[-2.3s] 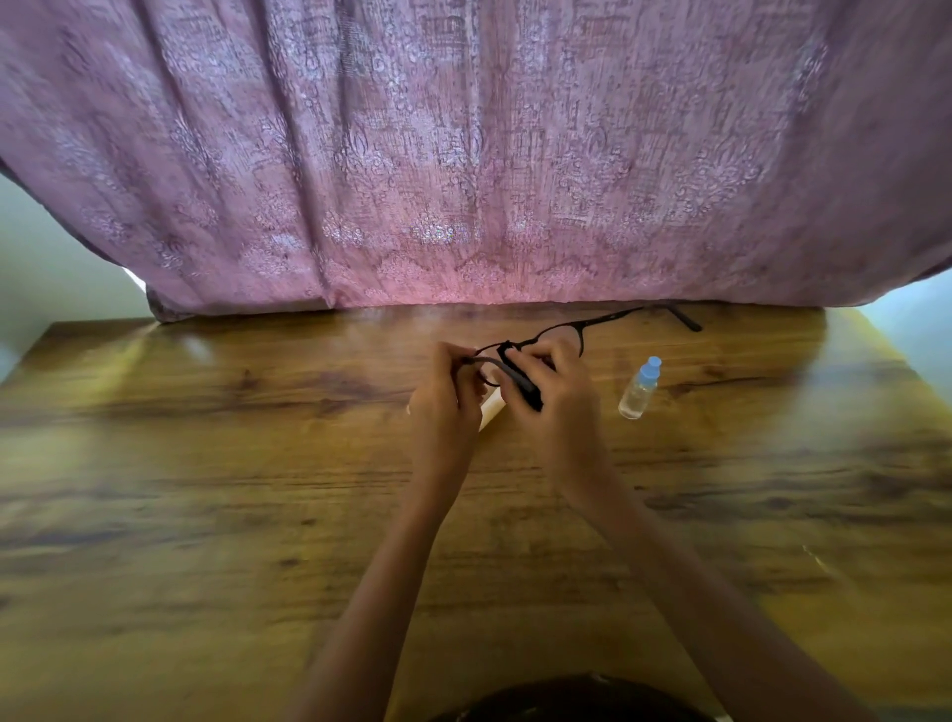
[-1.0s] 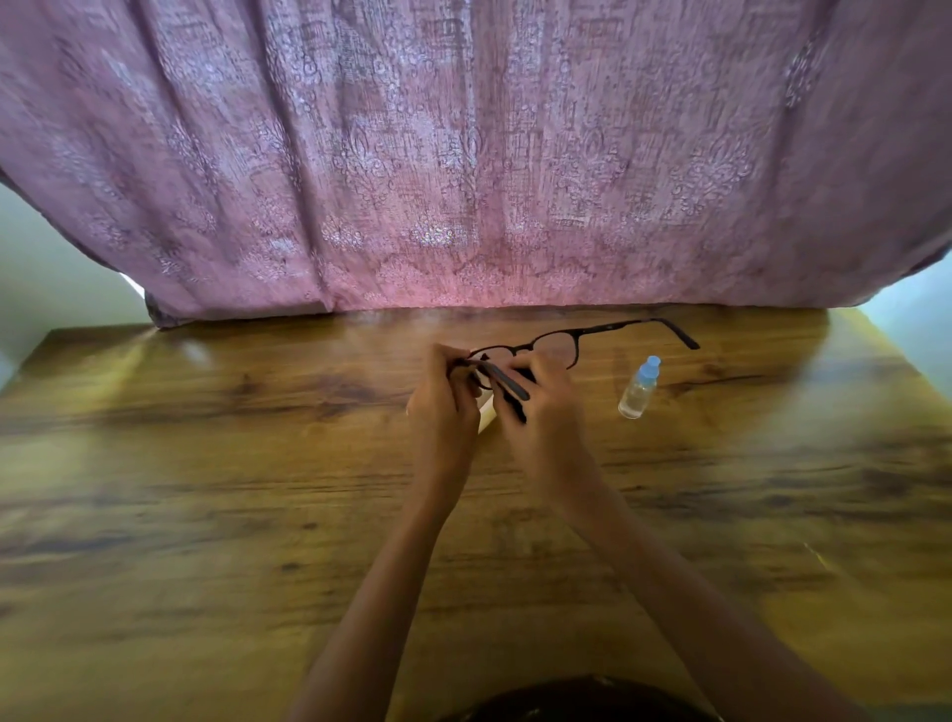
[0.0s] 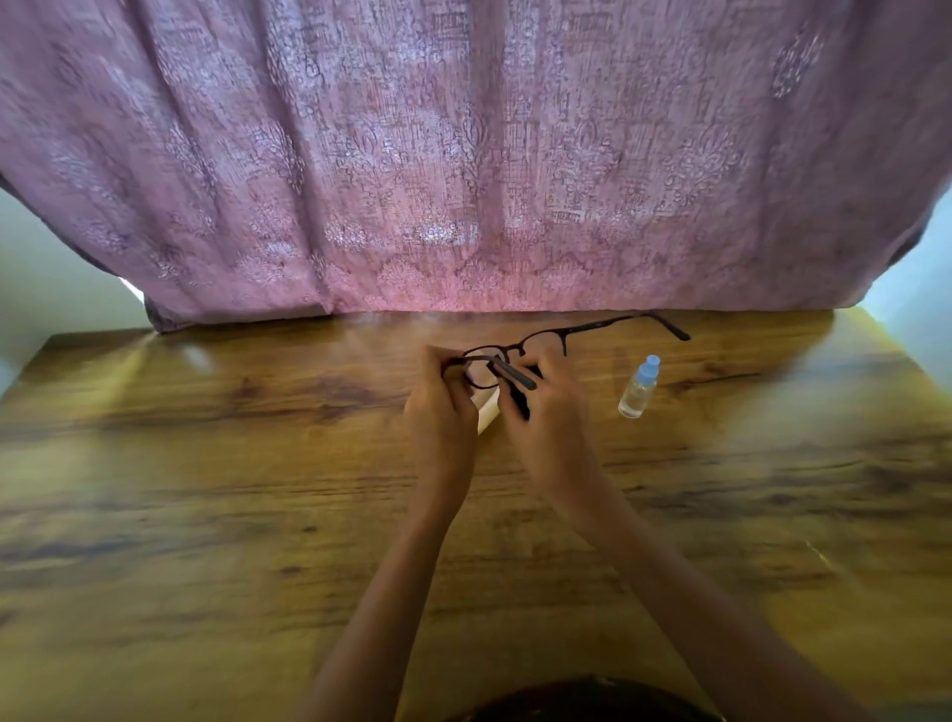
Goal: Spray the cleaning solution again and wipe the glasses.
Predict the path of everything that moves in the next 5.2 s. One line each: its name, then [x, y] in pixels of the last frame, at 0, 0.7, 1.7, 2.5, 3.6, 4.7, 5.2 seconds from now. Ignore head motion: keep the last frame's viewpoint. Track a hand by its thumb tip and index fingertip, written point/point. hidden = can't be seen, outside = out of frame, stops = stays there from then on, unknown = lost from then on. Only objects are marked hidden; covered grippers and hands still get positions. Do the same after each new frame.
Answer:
black cleaning cloth: [518, 395] [516, 400] [516, 401] [504, 410] [519, 389] [511, 387] [585, 355]
right hand: [502, 390]/[508, 365] [500, 402]/[503, 368] [495, 389]/[498, 358] [482, 396]/[484, 372] [497, 381]/[500, 348] [490, 377]/[489, 347] [560, 340]/[559, 328]

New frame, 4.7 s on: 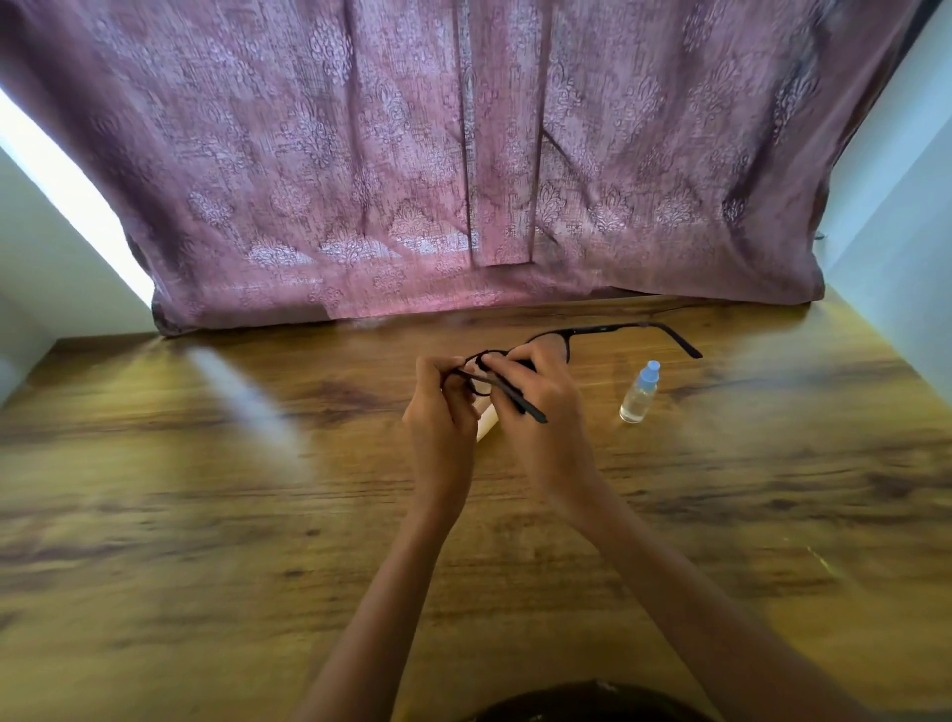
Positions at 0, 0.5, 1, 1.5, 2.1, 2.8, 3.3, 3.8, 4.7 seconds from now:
black-framed glasses: [513, 351] [508, 353] [506, 365] [498, 382] [506, 375] [506, 373] [503, 375] [508, 379] [502, 375]
black cleaning cloth: [513, 390] [586, 359] [581, 357] [566, 366] [560, 371] [553, 384] [562, 379] [561, 366] [552, 393]
left hand: [447, 374]/[461, 367] [441, 387]/[451, 374] [433, 365]/[460, 370] [499, 375]/[508, 392] [502, 366]/[510, 390] [502, 368]/[509, 391] [498, 367]/[505, 392] [504, 372]/[513, 395] [496, 367]/[505, 390]
right hand: [493, 381]/[492, 351] [561, 344]/[560, 332] [556, 350]/[555, 345] [538, 361]/[539, 354] [540, 368]/[538, 341] [528, 376]/[518, 360] [549, 376]/[538, 356] [552, 374]/[538, 346] [532, 388]/[521, 364]

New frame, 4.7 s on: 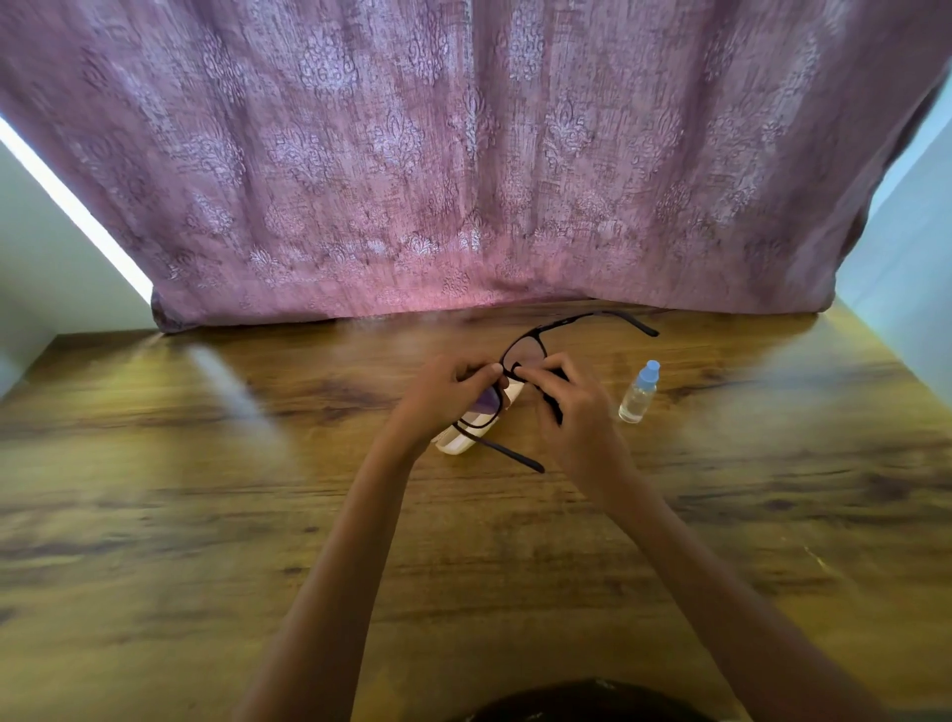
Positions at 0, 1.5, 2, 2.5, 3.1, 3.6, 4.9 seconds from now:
black-framed glasses: [503, 374] [500, 380] [499, 381] [497, 380] [488, 374] [483, 365] [488, 372]
black cleaning cloth: [552, 392] [558, 382] [545, 386] [555, 360] [541, 398] [526, 391] hidden
left hand: [497, 365]/[505, 388] [494, 372]/[505, 396] [492, 376]/[503, 399] [489, 374]/[502, 396] [479, 368]/[493, 389] [476, 358]/[489, 373] [485, 358]/[495, 372]
right hand: [533, 387]/[522, 362] [548, 392]/[535, 365] [529, 392]/[514, 370] [546, 373]/[534, 344] [521, 392]/[510, 369] [499, 382]/[491, 372] [514, 356]/[498, 330]

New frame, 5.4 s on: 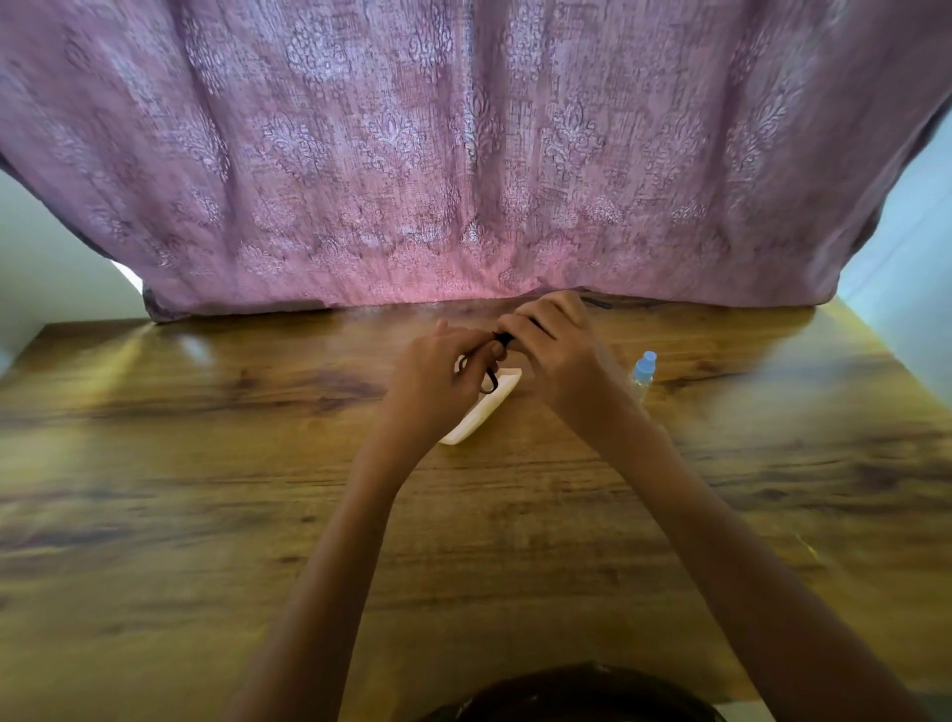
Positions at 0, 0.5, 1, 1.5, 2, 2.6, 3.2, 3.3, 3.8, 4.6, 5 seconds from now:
black-framed glasses: [486, 357] [486, 355] [479, 355] [452, 349] [475, 363] [510, 314] [512, 277] [511, 287] [495, 297] [467, 298] [460, 302]
black cleaning cloth: [504, 338] [514, 331] [562, 310] [582, 344] [516, 350] [562, 308] [539, 332] [530, 346] [522, 357] [502, 393] [504, 413]
left hand: [490, 341]/[502, 346] [486, 340]/[497, 350] [473, 347]/[485, 357] [445, 324]/[462, 334] [462, 291]/[475, 308] [488, 367]/[507, 361] [499, 318]/[508, 314] [507, 311]/[515, 307] [511, 305]/[513, 312] [480, 271]/[479, 285] [469, 270]/[470, 279]
right hand: [517, 339]/[506, 318] [532, 329]/[522, 309] [576, 304]/[570, 293] [569, 333]/[562, 324] [494, 348]/[492, 323] [546, 293]/[542, 288] [532, 312]/[525, 309] [520, 320]/[513, 311] [502, 325]/[492, 320] [484, 375]/[480, 368] [486, 399]/[481, 385]

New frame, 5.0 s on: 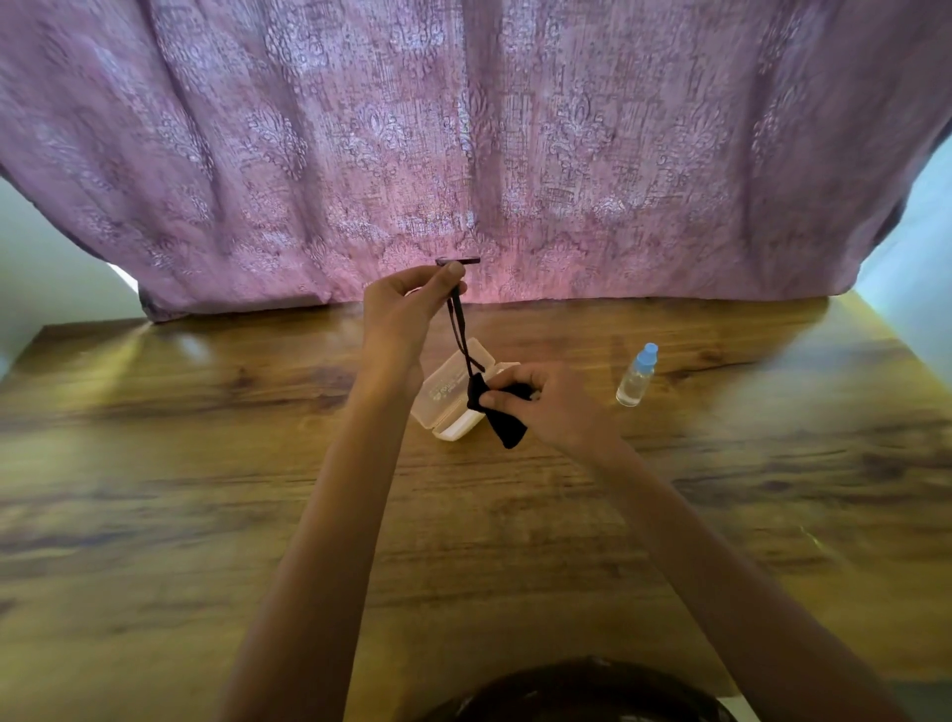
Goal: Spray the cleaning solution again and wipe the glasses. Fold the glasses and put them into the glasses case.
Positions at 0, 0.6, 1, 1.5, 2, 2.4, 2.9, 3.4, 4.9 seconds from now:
black-framed glasses: [455, 298] [483, 260] [518, 285] [536, 335] [502, 349] [495, 362] [483, 375] [480, 380] [504, 359]
black cleaning cloth: [501, 411] [577, 416] [571, 425] stops
left hand: [463, 265]/[464, 274] [461, 290]/[460, 285] [474, 324]/[478, 318] [470, 352]/[489, 343] [435, 328]/[432, 320] [435, 345]/[425, 320] [432, 358]/[429, 337] [436, 383]/[449, 367] [475, 418]/[385, 390]
right hand: [483, 395]/[479, 381] [568, 402]/[568, 384] [576, 335]/[564, 332] [579, 290]/[570, 306] [557, 323]/[559, 307] [547, 338]/[545, 331] [535, 353]/[531, 347] [529, 357]/[531, 346] [548, 340]/[548, 336]

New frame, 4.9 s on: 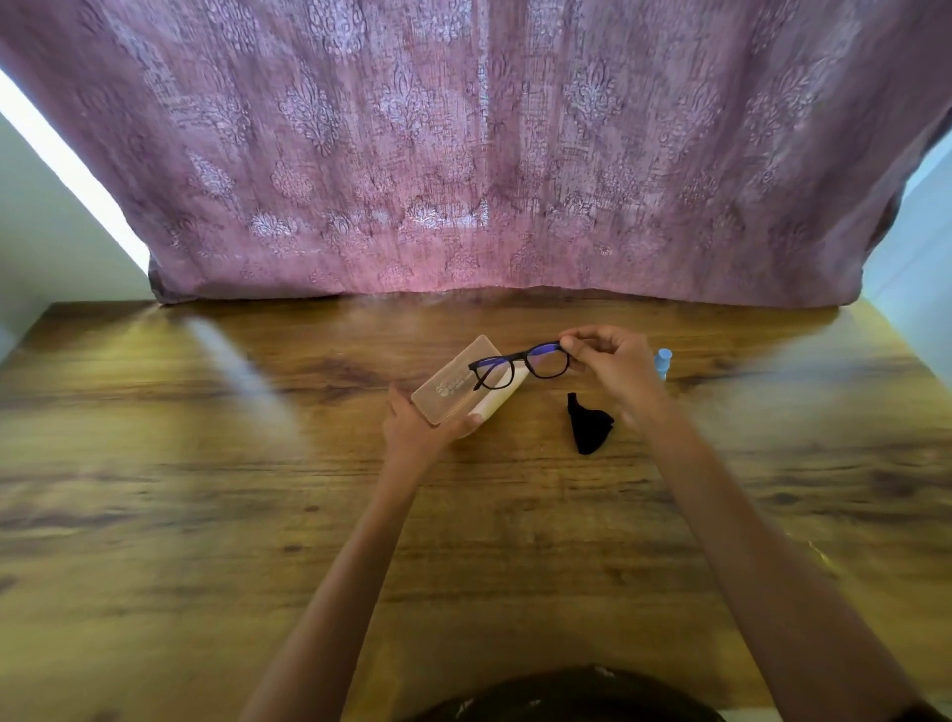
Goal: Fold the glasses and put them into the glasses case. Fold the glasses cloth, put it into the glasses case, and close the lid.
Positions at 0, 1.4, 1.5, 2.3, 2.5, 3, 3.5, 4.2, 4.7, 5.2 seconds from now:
black-framed glasses: [519, 359] [489, 399] [489, 399] [496, 395] stops
black cleaning cloth: [589, 426] [589, 426] [589, 426] [589, 426] [582, 424] [581, 422] [551, 383] [521, 369] [526, 356] [529, 357]
translucent white glasses case: [470, 387] [492, 392] [491, 392] [491, 391] [490, 389] [488, 385] [491, 392] stops
left hand: [482, 416]/[393, 383] [468, 441]/[441, 348] [468, 440]/[440, 349] [471, 437]/[437, 347] [475, 439]/[436, 348] [477, 429]/[431, 350] [500, 361]/[486, 331] [509, 357]/[504, 361] [503, 361]/[497, 364] [512, 355]/[523, 355]
right hand: [561, 341]/[561, 337] [529, 387]/[538, 385] [529, 389]/[537, 387] [558, 385]/[560, 383] [577, 390]/[587, 382] [576, 399]/[581, 399] [568, 361]/[558, 357] [528, 355]/[546, 350] [540, 345]/[541, 345] [541, 337]/[541, 322]

